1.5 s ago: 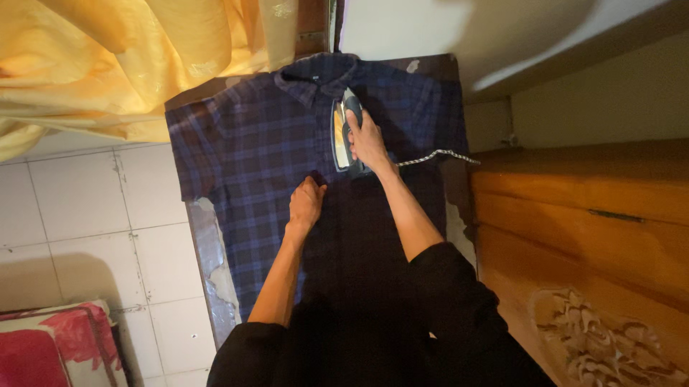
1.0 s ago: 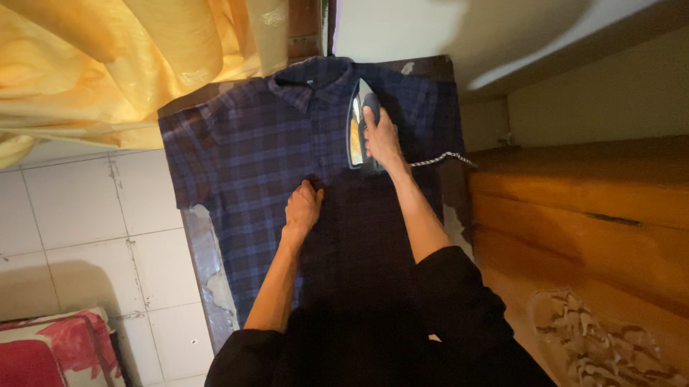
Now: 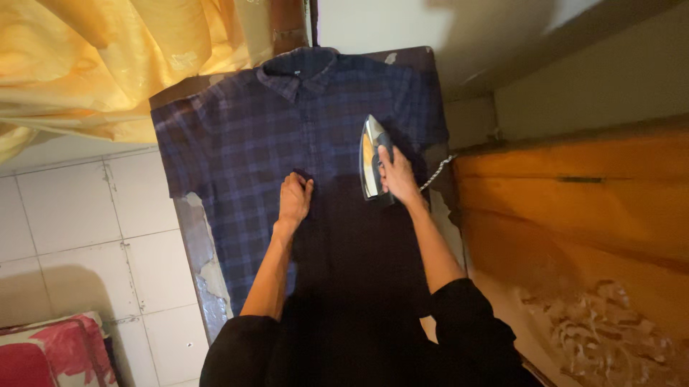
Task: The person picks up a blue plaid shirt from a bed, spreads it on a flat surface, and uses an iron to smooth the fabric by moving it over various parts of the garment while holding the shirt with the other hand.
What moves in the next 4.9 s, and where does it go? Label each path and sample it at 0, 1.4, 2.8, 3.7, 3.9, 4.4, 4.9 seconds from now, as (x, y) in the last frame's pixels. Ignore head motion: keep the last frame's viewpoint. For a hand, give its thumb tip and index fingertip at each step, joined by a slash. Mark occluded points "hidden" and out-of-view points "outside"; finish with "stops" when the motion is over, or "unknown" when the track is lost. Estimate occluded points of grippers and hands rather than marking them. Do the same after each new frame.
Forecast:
corded blue, white and yellow iron: (376, 160) (335, 148) (355, 184) (397, 200) (401, 205) (408, 208) (407, 211)
left hand: (311, 181)/(303, 184) (316, 184)/(310, 186) (321, 216)/(314, 181) (331, 229)/(317, 195) (336, 241)/(324, 206) (345, 255)/(331, 220) (342, 263)/(331, 231)
right hand: (379, 148)/(381, 158) (334, 136)/(337, 136) (354, 175)/(357, 171) (406, 189)/(403, 196) (410, 193)/(408, 202) (416, 198)/(415, 205) (415, 197)/(412, 202)

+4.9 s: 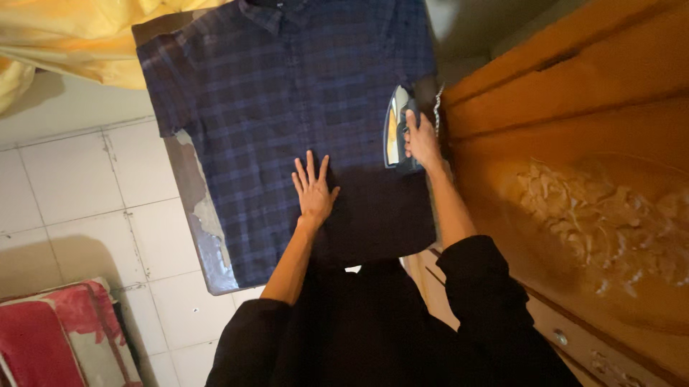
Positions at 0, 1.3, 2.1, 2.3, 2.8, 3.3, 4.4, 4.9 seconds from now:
corded blue, white and yellow iron: (401, 130) (414, 198) (413, 209) (411, 206) (374, 198) (363, 205) (349, 198) (352, 231)
left hand: (339, 188)/(326, 155) (394, 261)/(376, 223) (381, 262)/(363, 221) (379, 257)/(361, 223) (337, 245)/(322, 230) (326, 239)/(315, 229) (327, 235)/(320, 228) (325, 246)/(317, 236)
right hand: (408, 113)/(405, 121) (418, 187)/(416, 191) (417, 203)/(416, 200) (415, 198)/(412, 195) (374, 189)/(374, 183) (361, 195)/(363, 194) (345, 189)/(349, 186) (348, 226)/(351, 226)

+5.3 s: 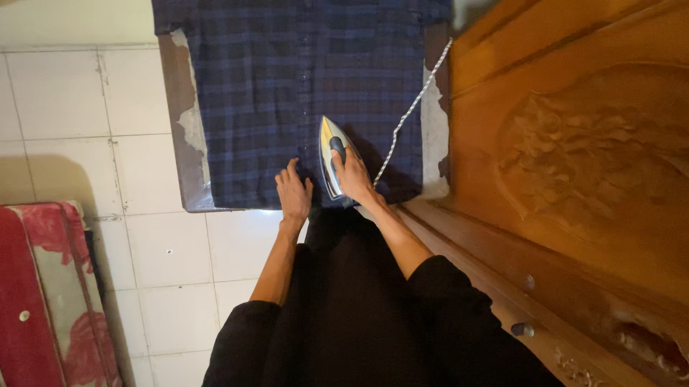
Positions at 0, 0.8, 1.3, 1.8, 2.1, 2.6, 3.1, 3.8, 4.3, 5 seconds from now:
corded blue, white and yellow iron: (336, 160) (387, 146) (388, 130) (349, 101) (335, 70) (328, 32) (335, 15) outside outside outside
left hand: (307, 181)/(295, 158) (350, 193)/(335, 157) (337, 169)/(331, 142) (320, 142)/(303, 113) (310, 109)/(297, 78) (305, 68)/(293, 39) (308, 30)/(303, 1) (309, 12)/outside stops
right hand: (335, 152)/(342, 149) (393, 138)/(395, 140) (394, 118)/(394, 117) (348, 91)/(351, 96) (336, 59)/(338, 65) (326, 14)/(329, 31) outside/(338, 15) outside outside outside

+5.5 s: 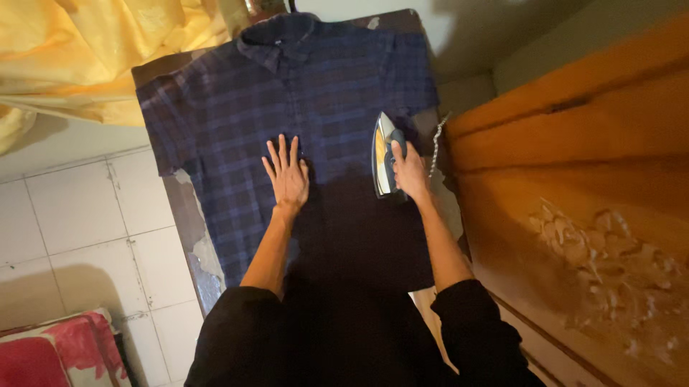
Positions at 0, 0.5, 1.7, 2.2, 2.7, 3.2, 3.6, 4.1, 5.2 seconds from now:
corded blue, white and yellow iron: (389, 157) (393, 166) (367, 77) (363, 56) (347, 49) (336, 59) (335, 62) (334, 64) (361, 56)
left hand: (304, 161)/(296, 137) (331, 195)/(316, 168) (333, 116)/(326, 91) (313, 46)/(301, 24) (305, 9)/(301, 7) (311, 13)/(305, 6) (300, 27)/(299, 17) (297, 36)/(297, 17) (319, 60)/(311, 19)
right hand: (393, 143)/(394, 156) (397, 150)/(395, 159) (367, 54)/(370, 67) (363, 32)/(365, 48) (345, 28)/(344, 37) (332, 38)/(331, 46) (330, 39)/(330, 52) (328, 43)/(332, 57) (363, 31)/(366, 47)

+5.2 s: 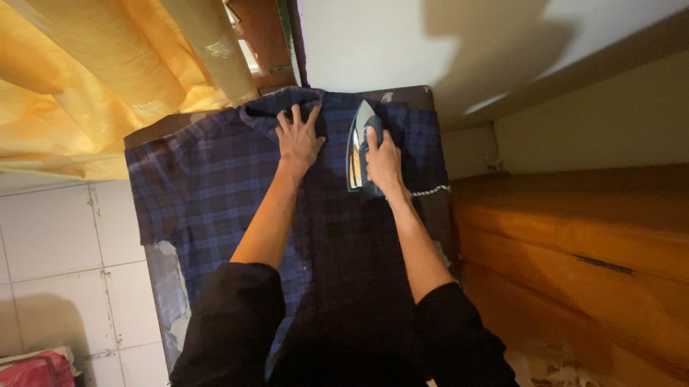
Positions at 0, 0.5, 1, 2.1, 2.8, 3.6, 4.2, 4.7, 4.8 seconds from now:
corded blue, white and yellow iron: (364, 149) (352, 147) (371, 165) (351, 151) (325, 169) (334, 168) (378, 189) (378, 223) (375, 223)
left hand: (322, 141)/(318, 105) (322, 146)/(315, 106) (320, 147)/(317, 115) (314, 179)/(307, 156) (298, 179)/(294, 155) (311, 181)/(303, 157) (318, 211)/(311, 187) (322, 241)/(307, 219) (316, 242)/(299, 222)
right hand: (368, 129)/(370, 139) (353, 127)/(354, 136) (374, 146)/(373, 154) (351, 130)/(351, 141) (322, 153)/(322, 154) (333, 149)/(337, 154) (383, 170)/(382, 177) (384, 209)/(381, 217) (379, 208)/(378, 219)

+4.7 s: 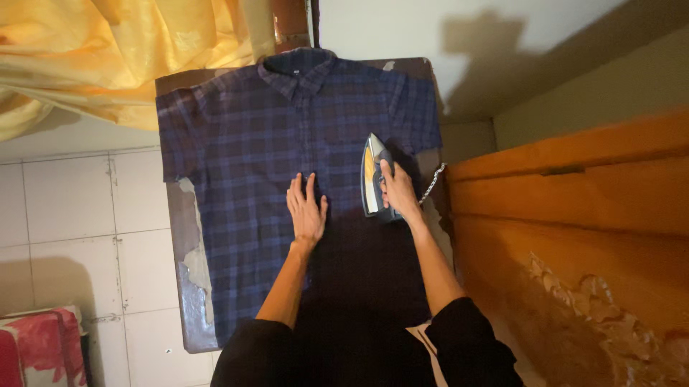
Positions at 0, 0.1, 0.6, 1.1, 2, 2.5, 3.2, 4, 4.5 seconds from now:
corded blue, white and yellow iron: (377, 177) (374, 177) (344, 163) (330, 153) (364, 195) (390, 227) (402, 283) (391, 320) (342, 328)
left hand: (324, 195)/(310, 174) (318, 197)/(302, 177) (303, 181)/(300, 181) (304, 180)/(301, 179) (329, 225)/(318, 196) (354, 270)/(341, 241) (363, 311)/(344, 281) (332, 329)/(321, 310) (309, 340)/(297, 321)
right hand: (382, 162)/(379, 173) (378, 162)/(377, 174) (342, 149)/(342, 154) (327, 136)/(328, 144) (365, 181)/(370, 180) (399, 212)/(395, 219) (408, 274)/(404, 277) (398, 317)/(393, 310) (342, 325)/(342, 322)

